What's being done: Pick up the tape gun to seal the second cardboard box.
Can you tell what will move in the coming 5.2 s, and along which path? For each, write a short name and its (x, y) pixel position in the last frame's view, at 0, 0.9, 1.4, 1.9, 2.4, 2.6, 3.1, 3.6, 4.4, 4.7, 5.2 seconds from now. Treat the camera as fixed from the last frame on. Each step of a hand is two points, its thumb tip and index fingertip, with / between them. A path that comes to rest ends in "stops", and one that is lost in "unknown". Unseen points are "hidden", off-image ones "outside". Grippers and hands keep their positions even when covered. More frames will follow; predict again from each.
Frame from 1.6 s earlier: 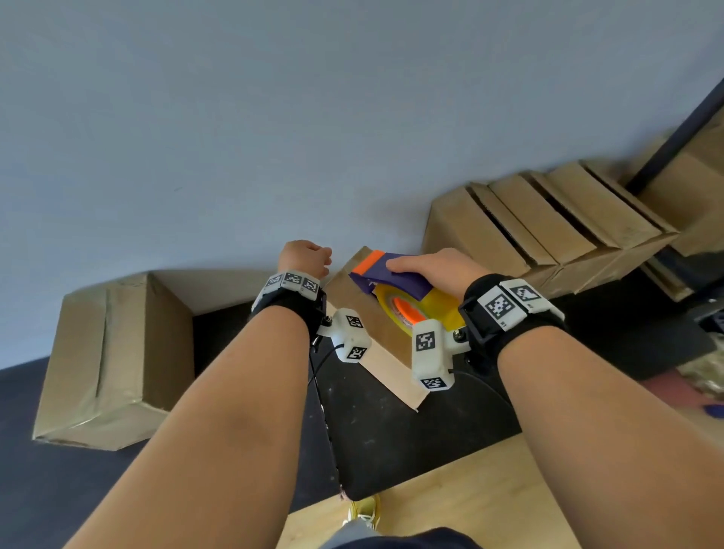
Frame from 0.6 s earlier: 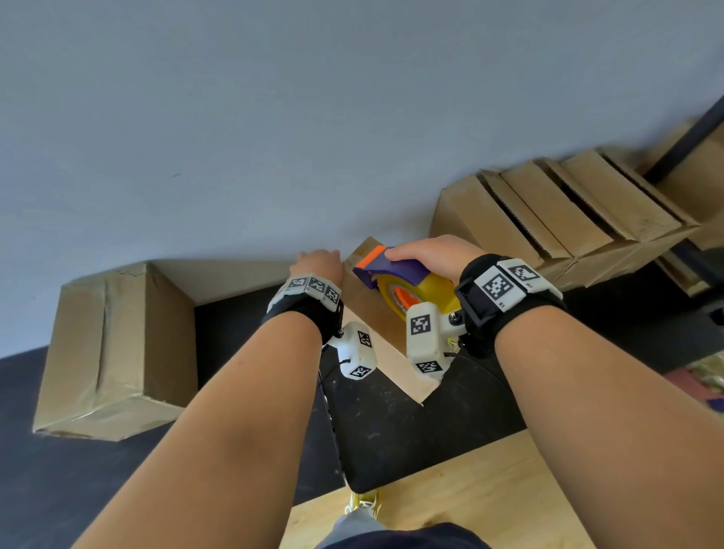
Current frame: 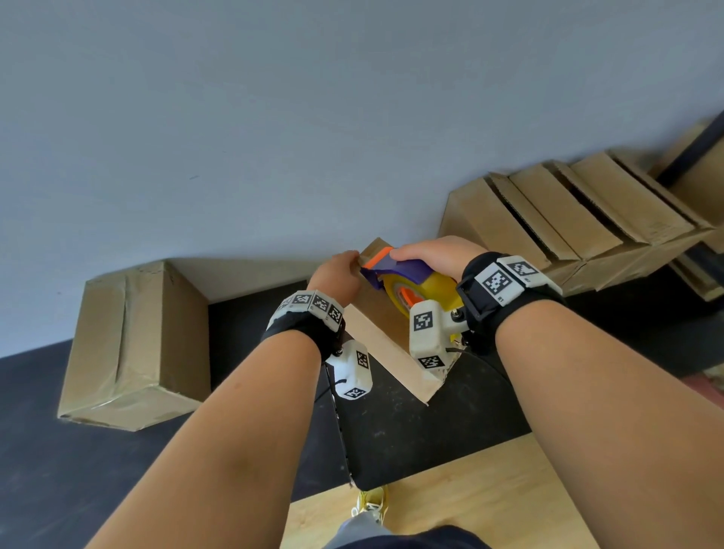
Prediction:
purple and orange tape gun: (411, 284) (444, 309) (488, 341) (495, 344) (545, 382) (547, 390) (531, 381) (530, 383) (525, 384) stops
small cardboard box: (388, 324) (388, 324) (388, 324) (388, 324) (388, 324) (388, 324) (388, 324) (399, 311) (410, 300) stops
left hand: (348, 275)/(358, 255) (343, 298)/(358, 254) (349, 288)/(354, 251) (383, 278)/(375, 258) (385, 279)/(373, 258) (387, 280)/(373, 257) (401, 294)/(379, 269) (411, 314)/(405, 282) (405, 344)/(428, 291) (430, 340)/(463, 293) (469, 304)/(478, 279)
right hand: (387, 253)/(406, 266) (420, 279)/(436, 290) (459, 306)/(471, 321) (471, 315)/(485, 326) (522, 353)/(534, 365) (525, 360)/(541, 376) (515, 352)/(530, 359) (514, 355)/(526, 360) (513, 360)/(524, 373) stops

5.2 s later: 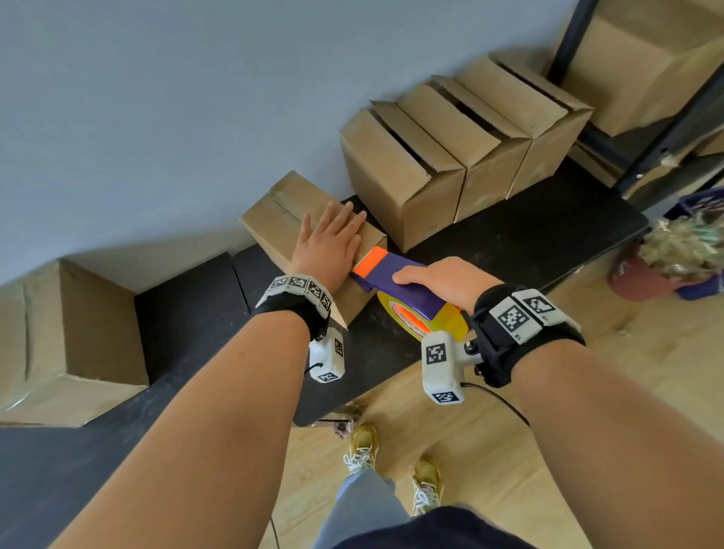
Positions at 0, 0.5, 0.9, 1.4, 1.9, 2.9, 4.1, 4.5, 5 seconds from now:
purple and orange tape gun: (408, 294) (408, 299) (416, 309) (400, 308) (401, 306) (401, 311) (392, 317) (421, 319) (418, 304)
left hand: (355, 233)/(363, 208) (355, 230)/(365, 211) (356, 229)/(365, 210) (354, 230)/(364, 210) (338, 244)/(330, 220) (357, 261)/(352, 233) (353, 255)/(350, 233) (358, 259)/(351, 232) (361, 264)/(348, 232)
right hand: (390, 274)/(414, 288) (395, 291)/(413, 308) (401, 304)/(421, 315) (382, 295)/(407, 306) (380, 294)/(407, 305) (380, 295)/(408, 307) (379, 287)/(377, 303) (402, 298)/(422, 311) (397, 280)/(423, 290)

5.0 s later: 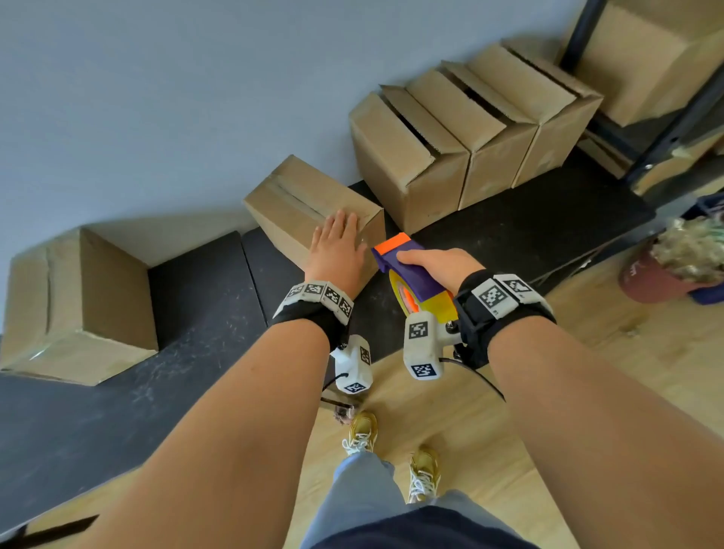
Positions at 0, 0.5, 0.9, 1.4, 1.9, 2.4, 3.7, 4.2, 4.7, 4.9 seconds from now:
purple and orange tape gun: (414, 278) (432, 286) (425, 276) (419, 258) (424, 251) (418, 258) (421, 227) (416, 227) (418, 233) (421, 234)
small cardboard box: (313, 221) (316, 217) (309, 220) (305, 239) (322, 264) (322, 264) (322, 264) (322, 264) (322, 264) (322, 253)
left hand: (362, 240)/(350, 208) (370, 235)/(353, 198) (364, 227)/(345, 197) (328, 255)/(332, 222) (352, 193)/(366, 225) (362, 220)/(368, 231) (307, 165)/(310, 169) (320, 182)/(322, 190) (308, 193)/(312, 194) (326, 185)/(325, 192)
right hand: (394, 253)/(421, 267) (416, 262)/(441, 277) (407, 252)/(432, 268) (402, 229)/(426, 248) (402, 226)/(422, 252) (397, 236)/(418, 255) (399, 195)/(432, 209) (396, 199)/(427, 210) (399, 206)/(431, 216) (400, 208)/(432, 217)

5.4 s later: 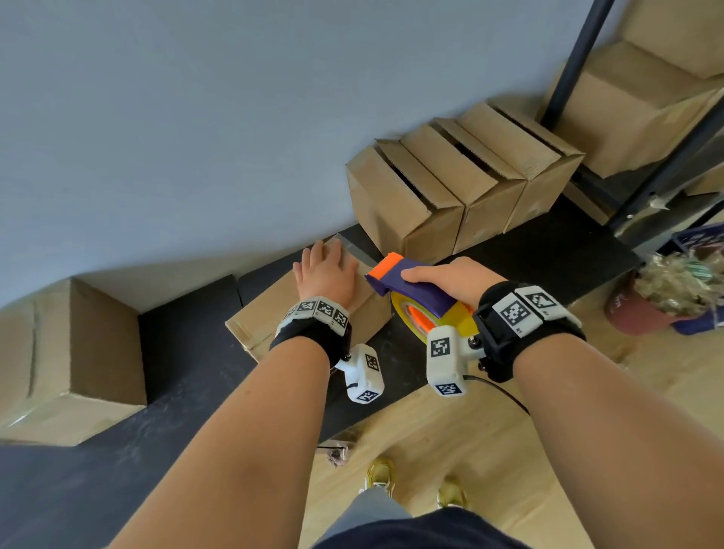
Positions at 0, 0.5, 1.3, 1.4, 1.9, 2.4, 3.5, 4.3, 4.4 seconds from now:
purple and orange tape gun: (420, 295) (468, 323) (474, 342) (474, 343) (490, 350) (466, 329) (452, 297) (428, 303) (428, 303)
small cardboard box: (308, 306) (318, 313) (326, 318) (325, 319) (326, 320) (322, 318) (323, 316) (331, 316) (343, 323)
left hand: (347, 257)/(337, 240) (356, 257)/(336, 239) (370, 265)/(354, 244) (377, 270)/(355, 247) (380, 273)/(356, 250) (377, 274)/(354, 249) (393, 286)/(352, 249) (330, 273)/(317, 265) (332, 277)/(304, 269)
right hand: (401, 272)/(426, 283) (423, 290)/(448, 303) (423, 310)/(446, 324) (425, 312)/(446, 325) (432, 317)/(456, 331) (415, 297)/(421, 307) (422, 324)/(440, 317) (391, 280)/(393, 288) (376, 277)/(379, 282)

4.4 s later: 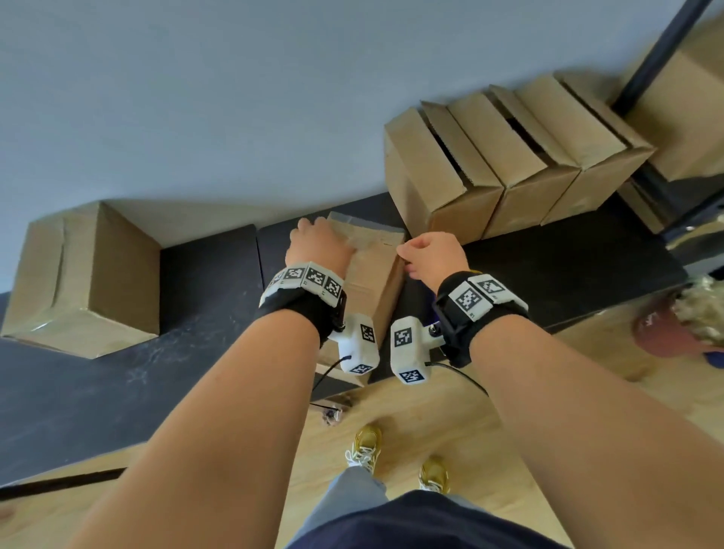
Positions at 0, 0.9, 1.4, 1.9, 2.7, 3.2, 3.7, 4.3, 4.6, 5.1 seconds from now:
small cardboard box: (353, 289) (340, 293) (346, 293) (346, 295) (325, 283) (328, 265) (334, 262) (336, 262) (334, 260) (326, 263)
left hand: (350, 241)/(324, 229) (315, 240)/(339, 224) (346, 235)/(347, 234) (343, 232)/(351, 234) (314, 234)/(295, 211) (300, 226)/(277, 223) (298, 235)/(267, 221) (309, 231)/(271, 233) (333, 234)/(313, 202) (384, 250)/(367, 223)
right hand: (395, 248)/(397, 254) (392, 237)/(377, 225) (374, 232)/(369, 231) (376, 233)/(373, 239) (333, 284)/(361, 259) (358, 245)/(393, 226) (380, 243)/(388, 247) (401, 231)/(402, 234) (409, 235)/(399, 254) (438, 294)/(455, 303)

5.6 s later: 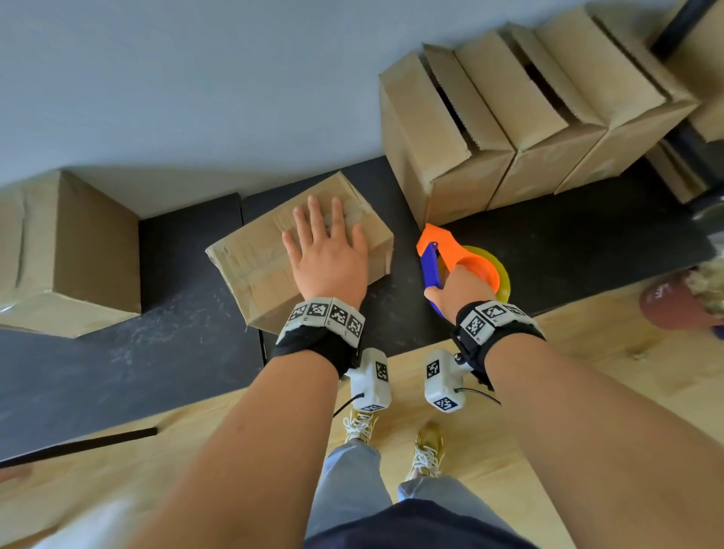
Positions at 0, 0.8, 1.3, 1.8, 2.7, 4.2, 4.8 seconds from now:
purple and orange tape gun: (459, 265) (487, 290) (522, 316) (508, 324) (412, 264) (399, 263) (437, 297)
small cardboard box: (296, 250) (297, 283) (297, 283) (297, 283) (297, 283) (263, 253) (286, 272)
left hand: (356, 225)/(334, 198) (391, 197)/(399, 229) (408, 225)/(416, 238) (389, 228)/(402, 237) (322, 148)/(328, 153) (344, 204)/(341, 168) (361, 207)/(346, 176)
right hand: (429, 287)/(449, 296) (457, 239)/(465, 263) (485, 255)/(478, 271) (469, 260)/(475, 281) (405, 214)/(435, 235) (397, 223)/(421, 245) (428, 255)/(449, 273)

